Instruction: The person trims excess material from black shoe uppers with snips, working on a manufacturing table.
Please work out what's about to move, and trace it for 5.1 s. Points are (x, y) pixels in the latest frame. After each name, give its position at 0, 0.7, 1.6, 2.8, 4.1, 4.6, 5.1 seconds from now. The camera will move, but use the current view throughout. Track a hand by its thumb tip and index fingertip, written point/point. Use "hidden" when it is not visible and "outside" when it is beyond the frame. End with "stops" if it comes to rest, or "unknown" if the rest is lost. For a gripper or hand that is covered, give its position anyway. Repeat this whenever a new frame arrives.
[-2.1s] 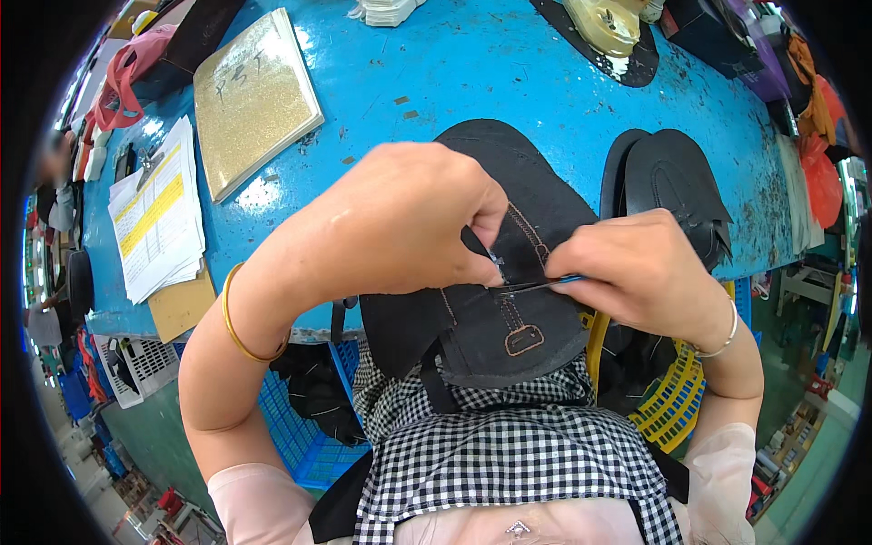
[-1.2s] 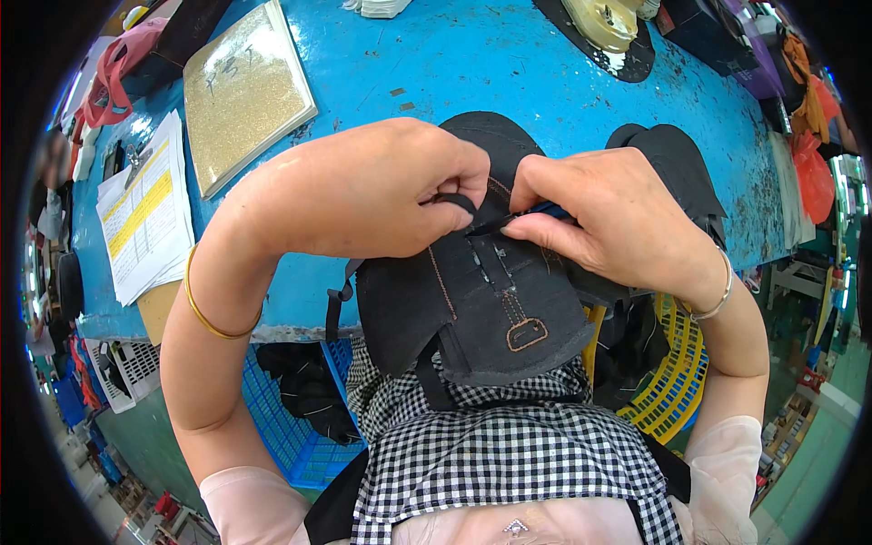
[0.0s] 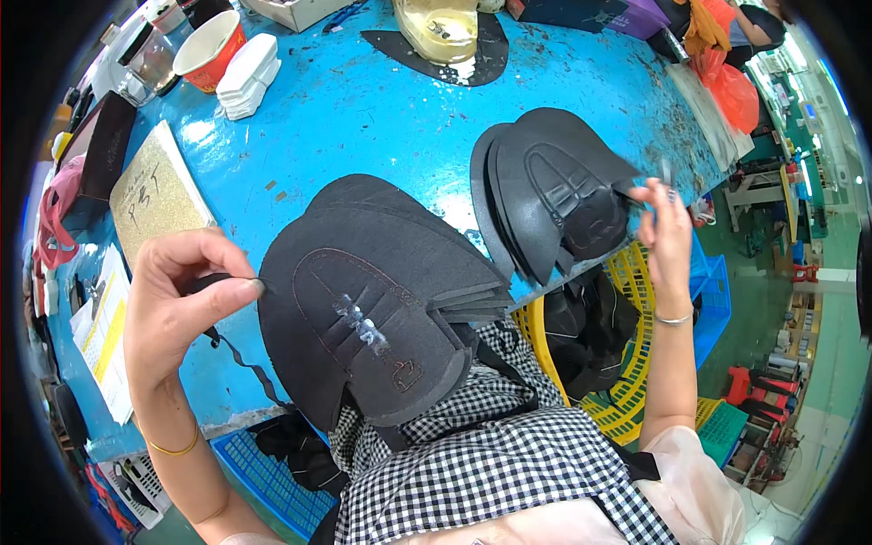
blue-handled thread snips: (668, 188) (593, 172) (439, 305) (382, 315) (570, 153) (571, 150) (612, 154)
long black ribbon: (207, 283) (254, 274) (358, 298) (278, 265) (274, 256) (303, 285) (327, 308)
black shoe upper: (565, 184) (545, 193) (500, 174) (500, 174) hidden hidden hidden
black shoe upper: (354, 316) (354, 316) (354, 316) (354, 316) (535, 197) (535, 193) (554, 184)
left hand: (253, 287)/(241, 283) (302, 290)/(289, 287) (372, 325)/(370, 313) (306, 272)/(304, 265) (315, 266)/(303, 261) unknown
right hand: (661, 185)/(647, 182) (568, 179)/(579, 158) (456, 303)/(449, 290) (407, 317)/(389, 284) (546, 181)/(579, 146) (549, 155)/(573, 148) (593, 150)/(599, 139)

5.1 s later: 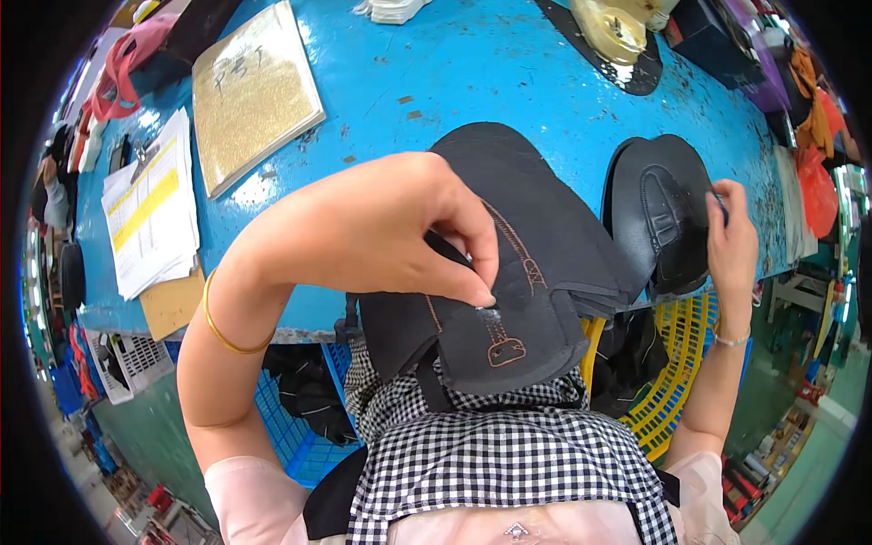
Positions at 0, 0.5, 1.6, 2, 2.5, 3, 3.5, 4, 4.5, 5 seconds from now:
blue-handled thread snips: (721, 207) (598, 275) (509, 231) (416, 323) (623, 263) (740, 222) (552, 308) (533, 236) (429, 322) (520, 337)
long black ribbon: (447, 248) (466, 264) (440, 206) (391, 83) (440, 192) (479, 252) (469, 234) (463, 227) (369, 147) (360, 431)
black shoe upper: (664, 211) (656, 188) (656, 188) (656, 188) hidden hidden hidden hidden hidden hidden
black shoe upper: (484, 286) (484, 286) (484, 286) (484, 286) (697, 185) (683, 218) stops
black shoe upper: hidden hidden hidden hidden (489, 284) (489, 284) (489, 284) (489, 284) (489, 284) (605, 119)
left hand: (474, 294)/(465, 278) (473, 288)/(471, 267) (446, 234)/(445, 216) (356, 107)/(375, 100) (410, 184)/(405, 183) (492, 284)/(487, 268) (470, 248)/(462, 229) (454, 243)/(457, 226) (373, 160)/(365, 159) (357, 412)/(344, 407)
right hand: (707, 196)/(713, 189) (603, 281)/(603, 264) (511, 250)/(532, 219) (468, 315)/(463, 284) (733, 229)/(739, 195) (732, 236)/(730, 216) (564, 301)/(573, 288) (540, 257)/(561, 224) (483, 314)/(487, 282) (641, 195)/(632, 193)

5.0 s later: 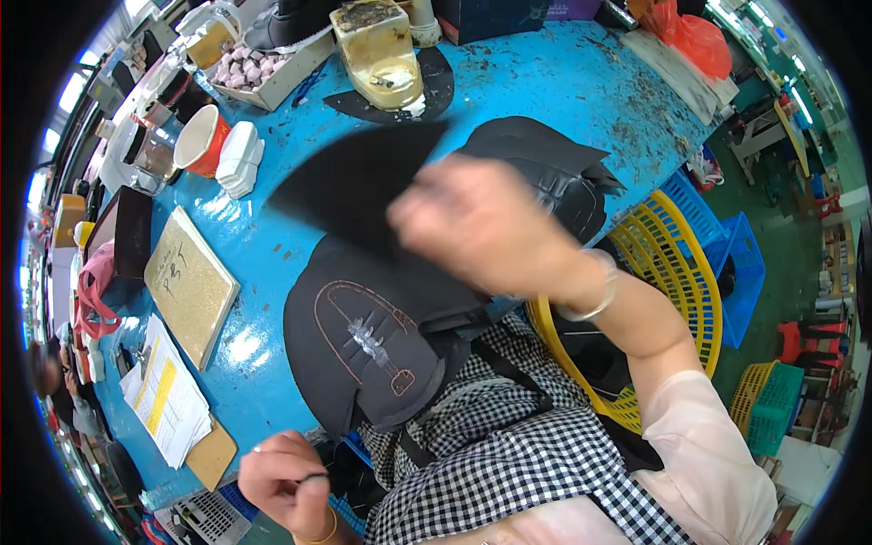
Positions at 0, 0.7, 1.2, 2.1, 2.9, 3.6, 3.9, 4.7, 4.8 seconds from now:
blue-handled thread snips: (406, 376) (508, 339) (519, 343) (545, 353) (424, 444) (430, 202) (444, 242) (413, 337) (432, 351)
long black ribbon: (313, 478) (412, 448) (429, 435) (312, 538) (378, 465) (337, 338) (375, 327) (357, 316) (355, 316)
black shoe upper: (368, 184) (513, 176) stops
left hand: (304, 464)/(297, 464) (448, 441)/(445, 405) (443, 464)/(406, 435) (279, 525)/(263, 513) (405, 470)/(392, 454) (355, 359)/(355, 347) (382, 348)/(384, 338) (362, 330)/(353, 314) (357, 327)/(349, 312)
right hand: (412, 221)/(426, 217) (492, 367)/(479, 332) (442, 443)/(432, 427) (499, 380)/(513, 354) (431, 448)/(399, 452) (433, 214)/(432, 216) (442, 253)/(446, 245) (440, 325)/(430, 317) (446, 327)/(435, 319)

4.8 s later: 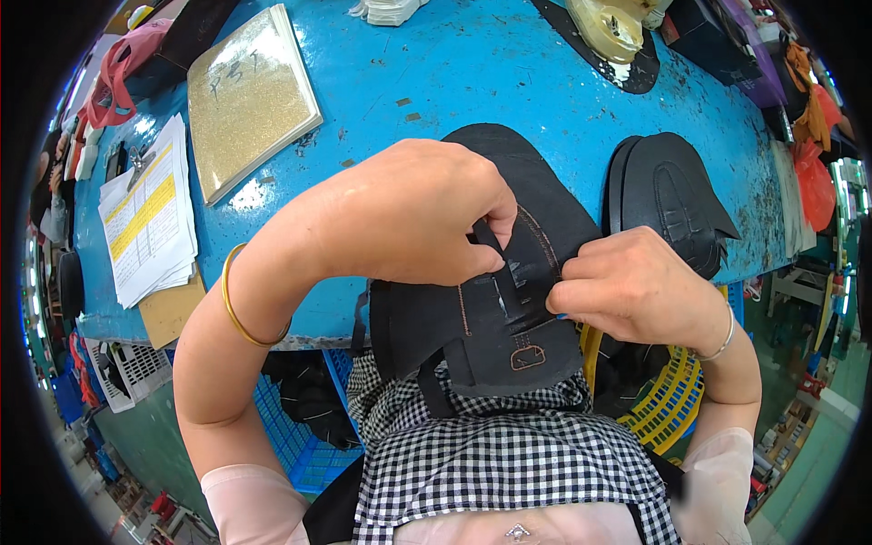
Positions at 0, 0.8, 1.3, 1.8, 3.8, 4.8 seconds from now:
blue-handled thread snips: (548, 320) (537, 237) (436, 329) hidden hidden (532, 309)
long black ribbon: (488, 237) (484, 215) (447, 96) (408, 164) (450, 236) (478, 253)
black shoe upper: (501, 286) (501, 286) (501, 286) (695, 221) (663, 213) (675, 209)
left hand: (486, 252)/(480, 228) (478, 228)/(481, 212) (424, 103)/(423, 101) (395, 158)/(380, 152) (475, 277)/(466, 262) (475, 269)/(469, 234)
right hand: (572, 303)/(577, 292) (541, 256)/(566, 228) (501, 315)/(492, 284) (744, 227)/(737, 213) (708, 198)/(708, 185) (552, 310)/(558, 300)

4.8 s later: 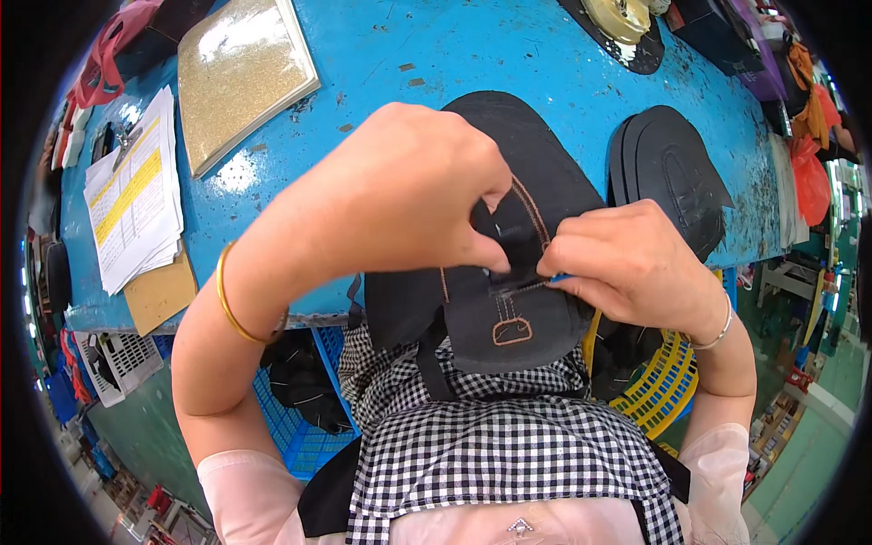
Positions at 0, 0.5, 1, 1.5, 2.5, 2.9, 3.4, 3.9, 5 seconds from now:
blue-handled thread snips: (540, 282) (542, 218) (460, 281) (585, 182) (559, 281) (540, 260) (528, 212) (411, 292) (754, 223)
long black ribbon: (484, 222) (470, 197) (453, 131) (391, 49) (485, 225) (479, 201) (475, 189) (423, 41) (479, 222)
black shoe upper: (493, 266) (493, 266) (493, 266) (481, 171) (689, 185) (689, 185) (689, 185) (689, 185) hidden
left hand: (481, 240)/(475, 202) (463, 211)/(470, 192) (470, 157)/(461, 153) (363, 55)/(377, 47) (484, 238)/(474, 210) (482, 213)/(472, 193) (474, 199)/(476, 181) (408, 48)/(411, 48) (485, 260)/(486, 248)
right hand: (560, 284)/(569, 273) (548, 237)/(570, 212) (510, 275)/(506, 238) (576, 198)/(569, 173) (581, 279)/(588, 265) (559, 266)/(569, 256) (532, 229)/(557, 202) (462, 280)/(468, 239) (741, 223)/(732, 209)

